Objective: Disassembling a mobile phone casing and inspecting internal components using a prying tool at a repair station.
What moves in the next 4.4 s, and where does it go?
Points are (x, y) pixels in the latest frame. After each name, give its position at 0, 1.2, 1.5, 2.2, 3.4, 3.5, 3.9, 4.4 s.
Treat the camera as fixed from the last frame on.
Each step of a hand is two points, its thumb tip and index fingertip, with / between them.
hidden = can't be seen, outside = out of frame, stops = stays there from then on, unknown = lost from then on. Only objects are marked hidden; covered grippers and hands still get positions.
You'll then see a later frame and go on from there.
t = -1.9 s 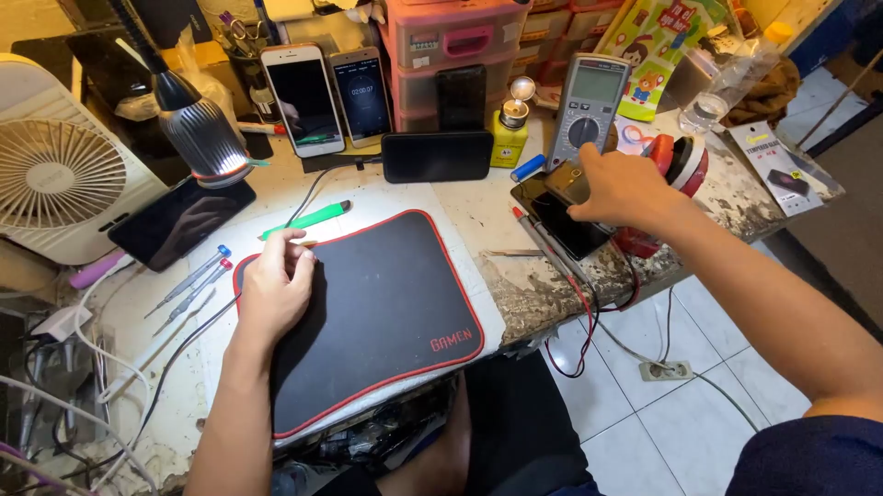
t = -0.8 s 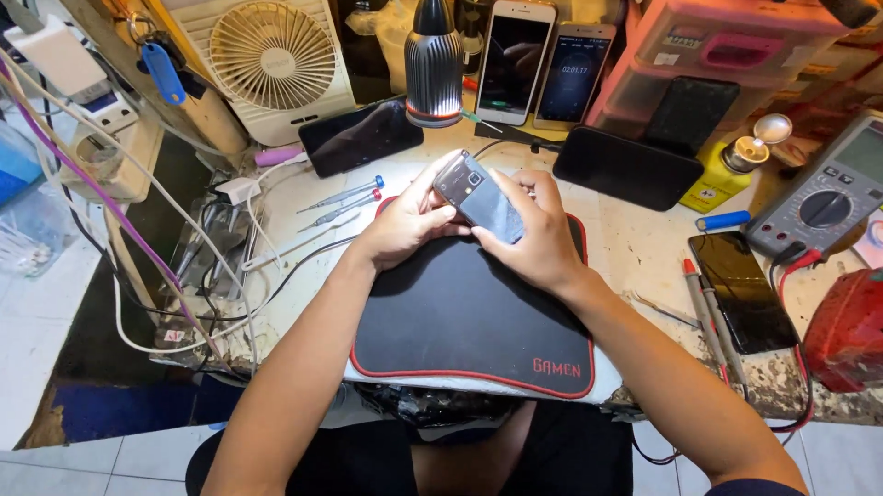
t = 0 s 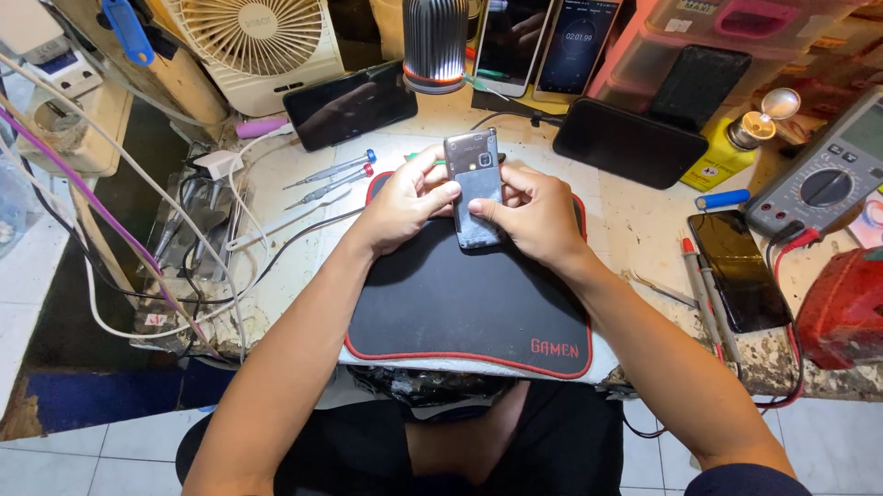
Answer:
dark smartphone with exposed back: (476, 190) (436, 172) (441, 180) (446, 188) (483, 166) (484, 171) (488, 178) (490, 176)
left hand: (464, 186)/(474, 146) (416, 155)/(428, 120) (422, 162)/(435, 126) (451, 180)/(445, 130) (477, 208)/(487, 170) (471, 211)/(488, 173) (462, 202)/(481, 162) (338, 169)/(348, 140)
right hand: (476, 205)/(486, 173) (482, 234)/(471, 221) (473, 228)/(464, 206) (461, 234)/(454, 217) (476, 218)/(500, 142) (469, 217)/(488, 156) (475, 222)/(499, 150) (475, 221)/(495, 151)

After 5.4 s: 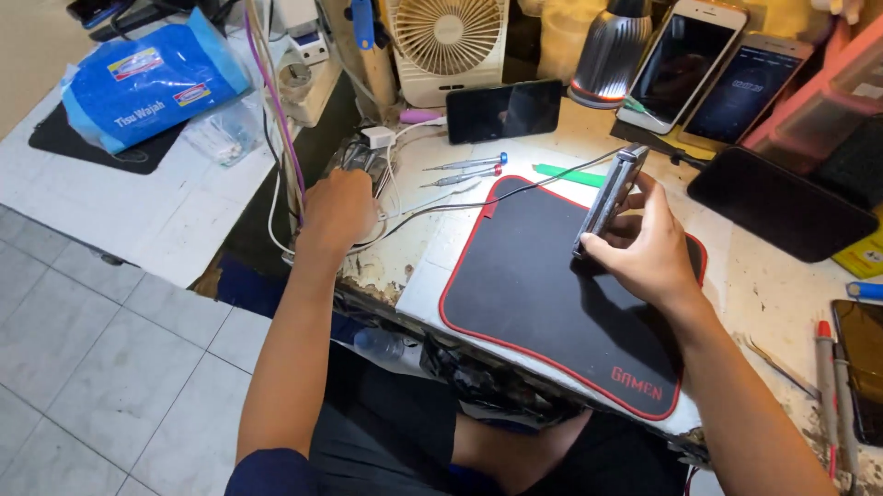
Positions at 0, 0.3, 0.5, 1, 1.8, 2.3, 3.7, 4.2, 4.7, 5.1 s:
dark smartphone with exposed back: (610, 201) (611, 203) (612, 201) (614, 200) (574, 213) (538, 247) (594, 213) (594, 214) (594, 217) (586, 217)
left hand: (374, 204)/(366, 210) (375, 195)/(366, 200) (377, 193)/(365, 195) (355, 185)/(357, 170) (357, 201)/(331, 201) (362, 194)/(343, 214) (366, 197)/(343, 204) (355, 176)/(356, 181) (343, 196)/(344, 207) (324, 202)/(326, 215)
right hand: (587, 240)/(630, 179) (589, 241)/(631, 178) (589, 241)/(632, 178) (591, 241)/(634, 176) (549, 251)/(594, 186) (550, 272)/(563, 215) (565, 252)/(614, 185) (573, 253)/(617, 180) (575, 256)/(619, 182) (569, 258)/(611, 185)

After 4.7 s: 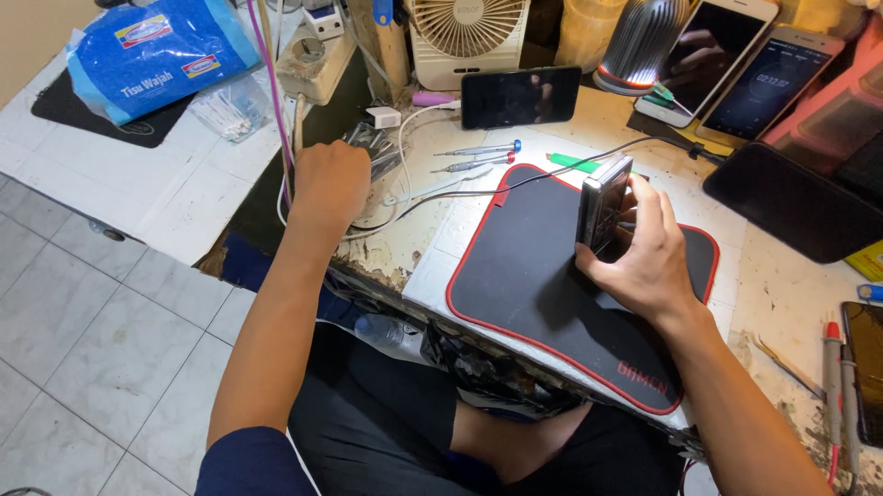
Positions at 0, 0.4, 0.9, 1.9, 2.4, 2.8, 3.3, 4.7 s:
black smartphone with white charging cable: (520, 98) (520, 98) (520, 98) (520, 98) (520, 98) (525, 96) (495, 99) (522, 100)
left hand: (349, 180)/(350, 191) (330, 185)/(332, 199) (342, 194)/(332, 196) (369, 183)/(365, 190) (365, 180)/(362, 188) (495, 106)/(503, 63) (438, 87)/(474, 70) (366, 175)/(364, 179)

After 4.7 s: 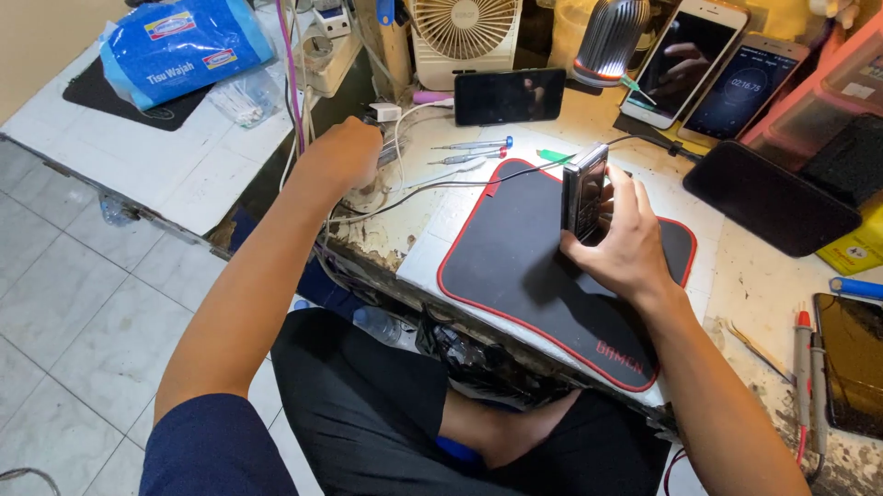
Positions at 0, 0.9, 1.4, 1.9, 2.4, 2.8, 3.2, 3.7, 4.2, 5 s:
dark smartphone with exposed back: (585, 196) (584, 195) (584, 196) (581, 193) (581, 195) (579, 195) (579, 195) (581, 194) (580, 194) (616, 184)
thin flat metal prying tool: hidden hidden hidden (465, 123) hidden hidden hidden hidden hidden (519, 205)
black smartphone with white charging cable: (509, 98) (509, 98) (509, 98) (509, 98) (507, 98) (483, 99) (489, 96) (501, 98) stops
left hand: (366, 165)/(364, 169) (378, 179)/(377, 178) (366, 138)/(369, 135) (467, 72)/(470, 47) (469, 87)/(465, 86) (447, 89)/(442, 97) (446, 85)/(447, 92) (464, 87)/(455, 94) (480, 92)/(466, 80) (603, 178)/(604, 155)
right hand: (568, 234)/(610, 162) (566, 233)/(608, 163) (553, 233)/(604, 166) (554, 230)/(596, 165) (562, 235)/(590, 171) (561, 234)/(594, 168) (560, 235)/(592, 170) (562, 234)/(595, 169) (562, 235)/(595, 167) (589, 212)/(621, 175)

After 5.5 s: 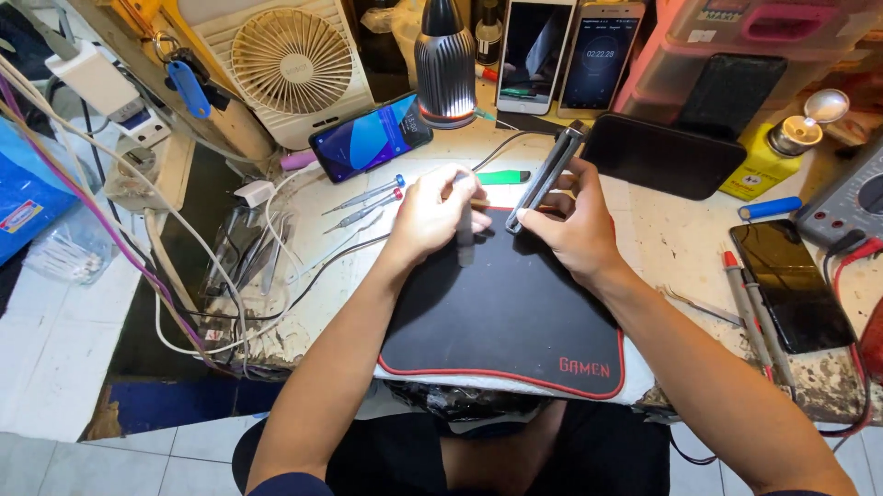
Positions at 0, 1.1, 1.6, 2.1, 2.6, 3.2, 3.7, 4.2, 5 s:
thin flat metal prying tool: (465, 234) hidden hidden hidden hidden hidden hidden hidden (479, 214)
left hand: (473, 179)/(484, 185) (374, 117)/(360, 120) (506, 206)/(512, 186) (508, 204)/(506, 205) (503, 207)/(498, 218) (492, 208)/(486, 223) (491, 212)/(482, 227) (486, 221)/(481, 226) (476, 223)/(466, 215)
right hand: (520, 217)/(556, 163) (521, 222)/(551, 168) (511, 209)/(555, 160) (505, 210)/(557, 162) (500, 213)/(554, 161) (509, 211)/(558, 158) (512, 207)/(569, 155) (510, 211)/(563, 166) (508, 216)/(553, 166)

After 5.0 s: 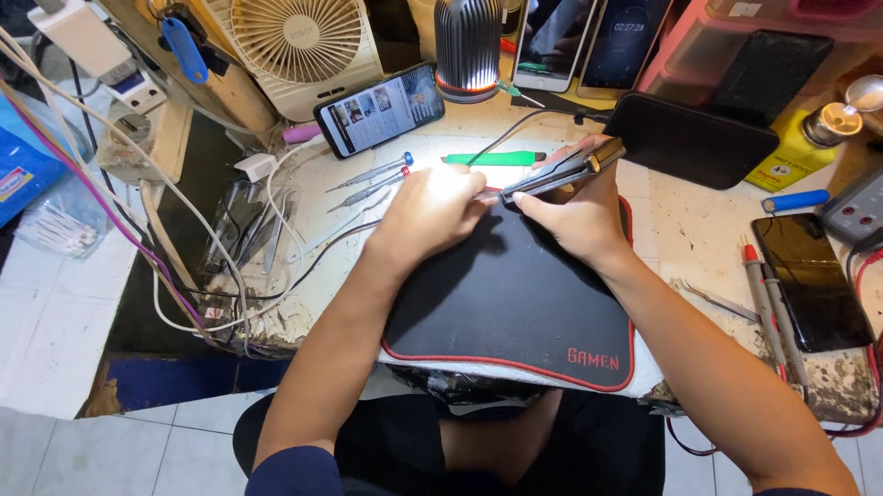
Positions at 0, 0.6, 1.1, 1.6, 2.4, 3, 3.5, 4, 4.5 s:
dark smartphone with exposed back: (563, 171) (564, 169) (565, 168) (577, 159) (588, 157) (590, 176) (582, 179) (575, 186) (572, 173)
thin flat metal prying tool: (487, 197) hidden hidden hidden (511, 196) (500, 200) (494, 182) (494, 177) (498, 201)
left hand: (484, 206)/(473, 198) (363, 124)/(380, 76) (369, 137)/(383, 74) (444, 155)/(474, 126) (510, 205)/(509, 183) (536, 227)/(537, 148) (535, 203)/(551, 190) (521, 205)/(530, 154) (546, 224)/(540, 134)
right hand: (518, 199)/(567, 147) (517, 196)/(565, 153) (518, 196)/(567, 148) (534, 191)/(585, 126) (542, 197)/(590, 122) (549, 221)/(598, 142) (543, 218)/(589, 153) (533, 217)/(575, 159) (547, 208)/(586, 144)

